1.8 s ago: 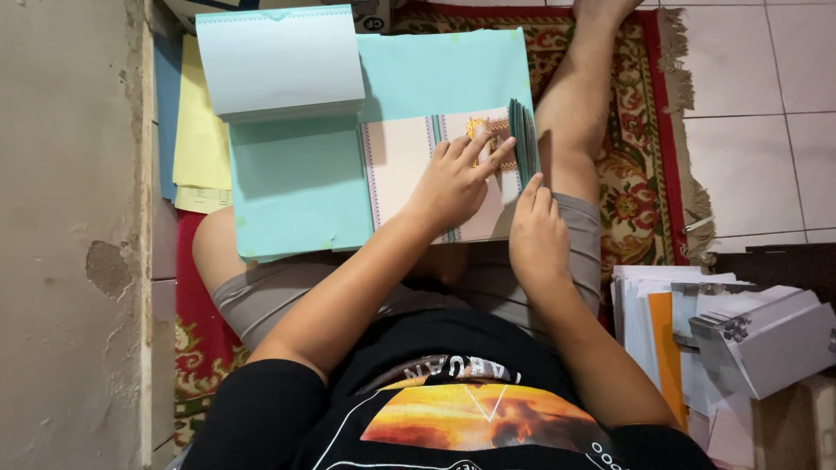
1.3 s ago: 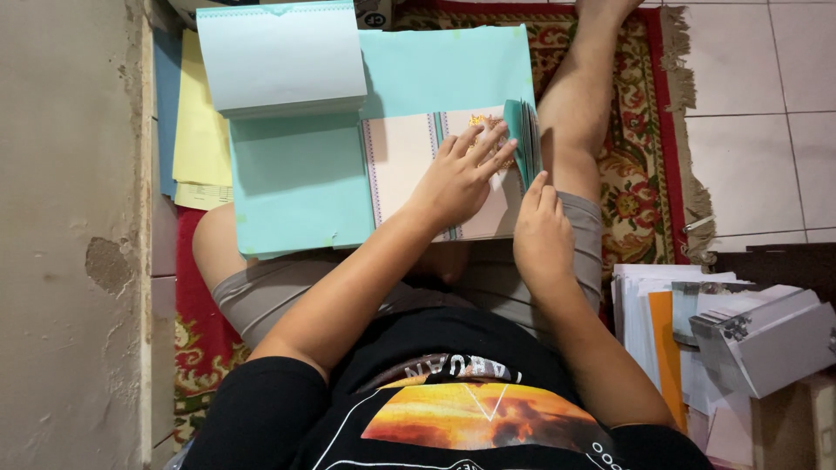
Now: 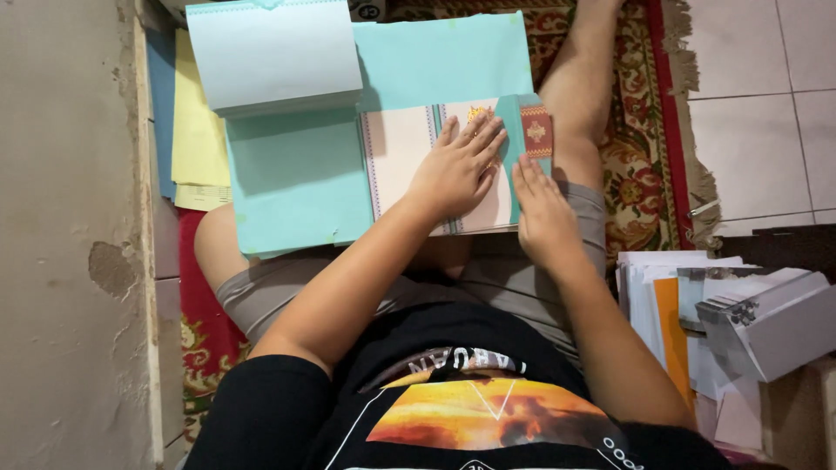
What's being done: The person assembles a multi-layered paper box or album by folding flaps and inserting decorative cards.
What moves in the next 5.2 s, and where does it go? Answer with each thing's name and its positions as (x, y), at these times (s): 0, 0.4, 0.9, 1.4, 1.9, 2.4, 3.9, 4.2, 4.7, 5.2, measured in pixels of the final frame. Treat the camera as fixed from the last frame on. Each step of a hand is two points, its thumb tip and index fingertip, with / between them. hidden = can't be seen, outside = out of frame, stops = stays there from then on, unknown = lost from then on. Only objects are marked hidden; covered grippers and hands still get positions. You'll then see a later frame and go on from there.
pink and teal invitation card bundle: (440, 170) (438, 169) (438, 169) (438, 170) (436, 170) (439, 168) (460, 152) (456, 173) (430, 171) (418, 172)
left hand: (494, 174)/(505, 133) (494, 167)/(500, 124) (494, 168)/(497, 126) (494, 162)/(497, 124) (506, 146)/(516, 111) (507, 133)/(514, 95) (364, 145)/(362, 136) (404, 165)/(383, 118) (426, 139)/(429, 105) (395, 135)/(378, 89)
right hand: (527, 211)/(513, 168) (526, 178)/(515, 136) (519, 156)/(510, 111) (518, 153)/(509, 109) (525, 166)/(517, 117) (524, 171)/(515, 129) (521, 182)/(535, 152) (521, 183)/(522, 161) (505, 200)/(455, 174) (450, 214)/(445, 174)

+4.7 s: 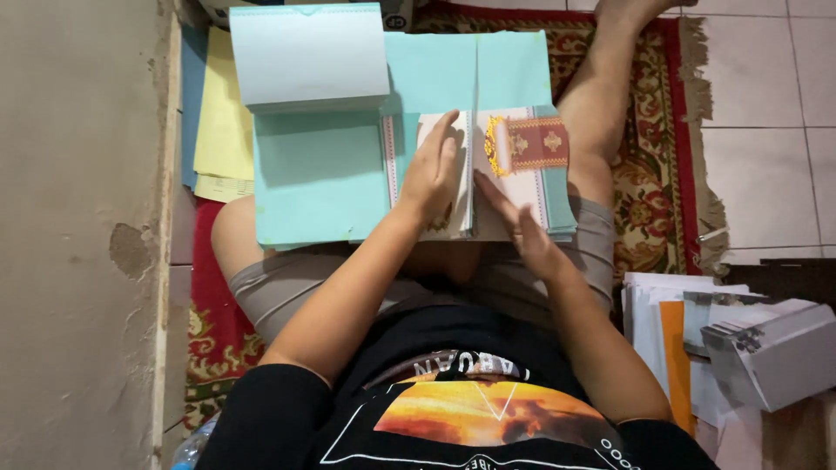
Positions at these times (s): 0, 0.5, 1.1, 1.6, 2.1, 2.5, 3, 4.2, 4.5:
pink and teal invitation card bundle: (451, 172) (439, 173) (445, 170) (448, 168) (448, 172) (448, 172) (448, 171) (366, 176) (332, 184)
left hand: (449, 141)/(454, 109) (421, 134)/(406, 90) (451, 158)/(443, 128) (444, 160)/(443, 135) (457, 168)/(448, 127) (457, 168)/(444, 129) (459, 172)/(447, 132) (417, 245)/(419, 205) (408, 253)/(398, 196)
right hand: (523, 204)/(475, 177) (466, 217)/(464, 177) (475, 218)/(469, 177) (464, 219)/(471, 176) (467, 178)/(475, 142) (461, 151)/(469, 114) (465, 170)/(472, 133) (486, 123)/(483, 97) (484, 118)/(480, 96)

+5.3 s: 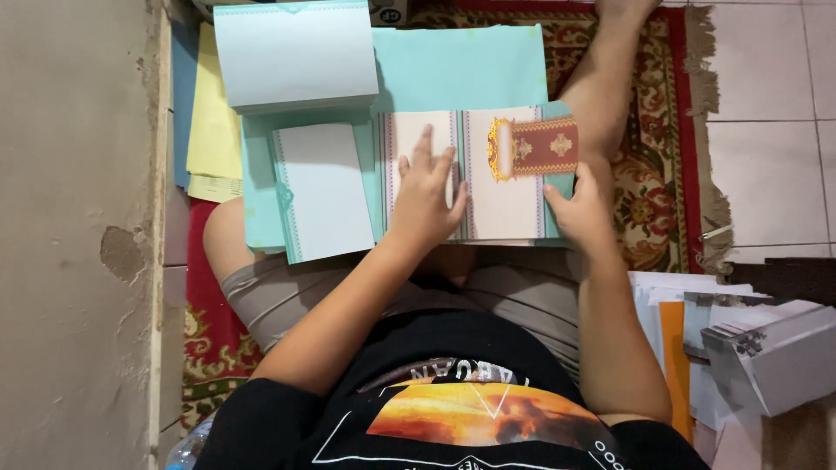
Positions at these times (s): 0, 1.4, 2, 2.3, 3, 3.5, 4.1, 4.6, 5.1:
stack of unfolded cards with maroon ornament: (475, 175) (497, 182) (484, 172) (483, 172) (525, 153) (557, 138) stops
left hand: (465, 184)/(456, 152) (407, 170)/(389, 157) (437, 161)/(422, 108) (505, 187)/(508, 150) (510, 174)/(524, 148) (530, 181)/(537, 132) (528, 176)/(525, 125) (525, 175)/(525, 125) (521, 172)/(526, 123)
right hand: (546, 185)/(558, 174) (587, 201)/(599, 184) (544, 163)/(551, 144) (552, 179)/(582, 143) (548, 197)/(573, 151) (548, 198)/(530, 158) (544, 155)/(539, 111) (540, 178)/(539, 133) (537, 210)/(542, 166)

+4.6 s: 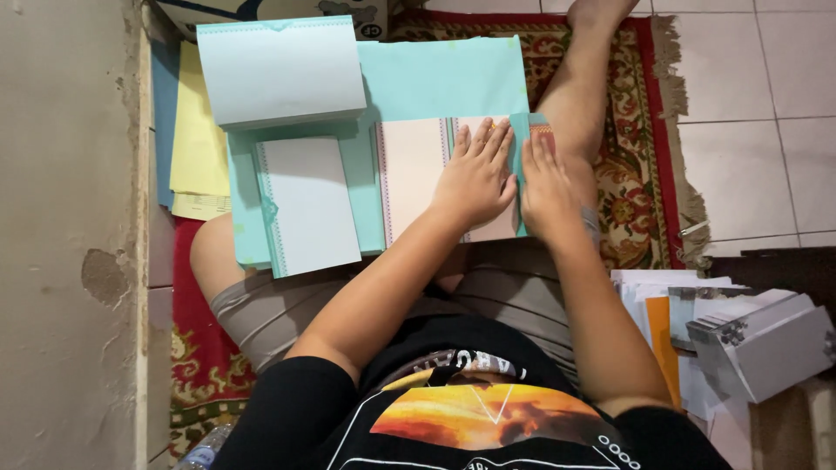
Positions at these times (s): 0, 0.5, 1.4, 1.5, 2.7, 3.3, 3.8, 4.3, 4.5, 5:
pink and teal invitation card bundle: (455, 179) (454, 179) (452, 180) (453, 179) (452, 179) (456, 179) (490, 202) (467, 160) (467, 175) (441, 175)
left hand: (513, 180)/(510, 133) (509, 178)/(511, 131) (508, 171)/(508, 128) (507, 168)/(508, 127) (507, 166)/(506, 125) (515, 169)/(509, 124) (531, 154)/(546, 160) (386, 166)/(378, 147) (427, 185)/(430, 130) (400, 159)/(394, 121)
right hand: (527, 183)/(524, 139) (526, 215)/(529, 171) (517, 150)/(524, 112) (517, 150)/(524, 111) (516, 153)/(520, 112) (525, 235)/(536, 212) (581, 202)/(584, 199) (528, 203)/(544, 186) (534, 197)/(547, 171) (470, 235)/(466, 201)

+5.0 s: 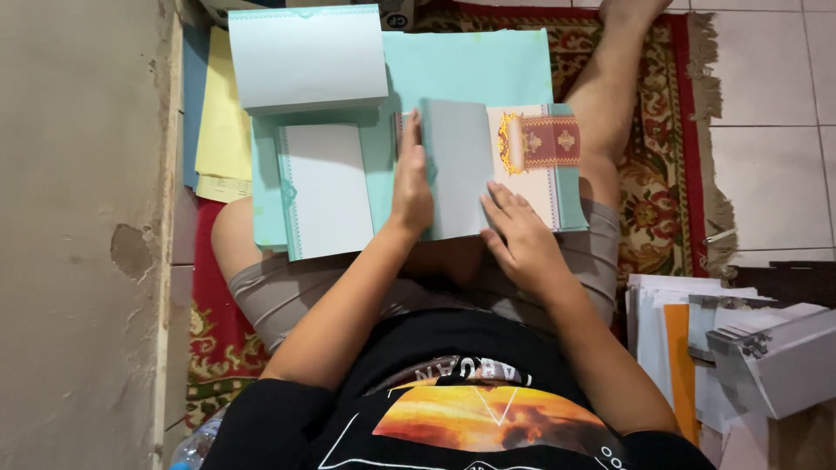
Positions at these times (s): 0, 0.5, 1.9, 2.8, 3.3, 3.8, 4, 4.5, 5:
pink and teal invitation card bundle: (457, 168) (447, 172) (445, 174) (449, 171) (444, 192) (348, 187) (325, 193) (315, 186) (315, 186)
left hand: (417, 151)/(414, 113) (458, 182)/(457, 138) (459, 167)/(426, 126) (480, 183)/(462, 142) (466, 272)/(486, 204) (381, 249)/(401, 209) (379, 242)/(371, 201) (509, 180)/(517, 145) (512, 186)/(520, 150)
right hand: (483, 230)/(481, 196) (495, 175)/(477, 142) (492, 148)/(470, 110) (502, 203)/(493, 162) (521, 204)/(502, 166) (511, 208)/(500, 169) (513, 207)/(502, 169) (519, 210)/(503, 167) (562, 193)/(582, 172)

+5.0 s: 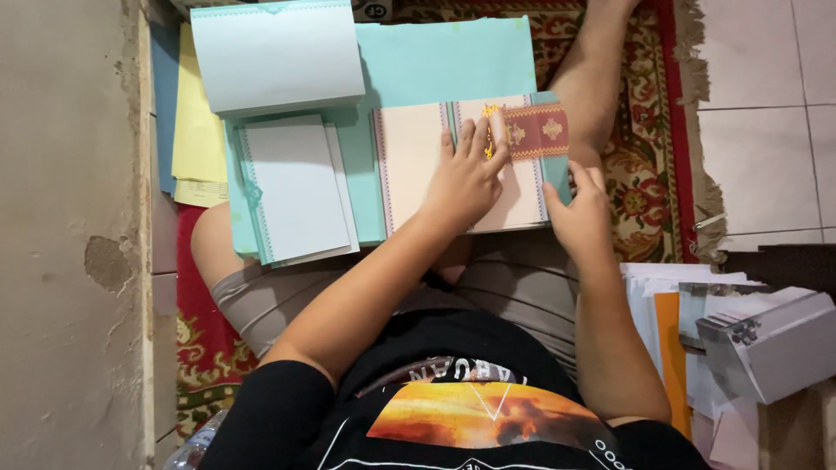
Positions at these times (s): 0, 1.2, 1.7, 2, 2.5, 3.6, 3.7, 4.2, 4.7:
pink and teal invitation card bundle: (464, 167) (456, 167) (455, 167) (454, 167) (455, 167) (453, 166) (454, 165) (453, 165) (505, 149)
left hand: (496, 179)/(503, 142) (484, 165)/(512, 115) (513, 183)/(516, 143) (511, 178)/(510, 135) (510, 173)/(509, 130) (509, 171)/(510, 131) (508, 171)/(508, 132) (509, 169)/(509, 131) (477, 158)/(487, 145)
right hand: (548, 185)/(567, 163) (532, 197)/(539, 151) (536, 169)/(528, 126) (534, 198)/(529, 156) (519, 144)/(527, 101) (520, 182)/(530, 141) (517, 150)/(527, 109) (522, 197)/(534, 166) (570, 183)/(579, 152)

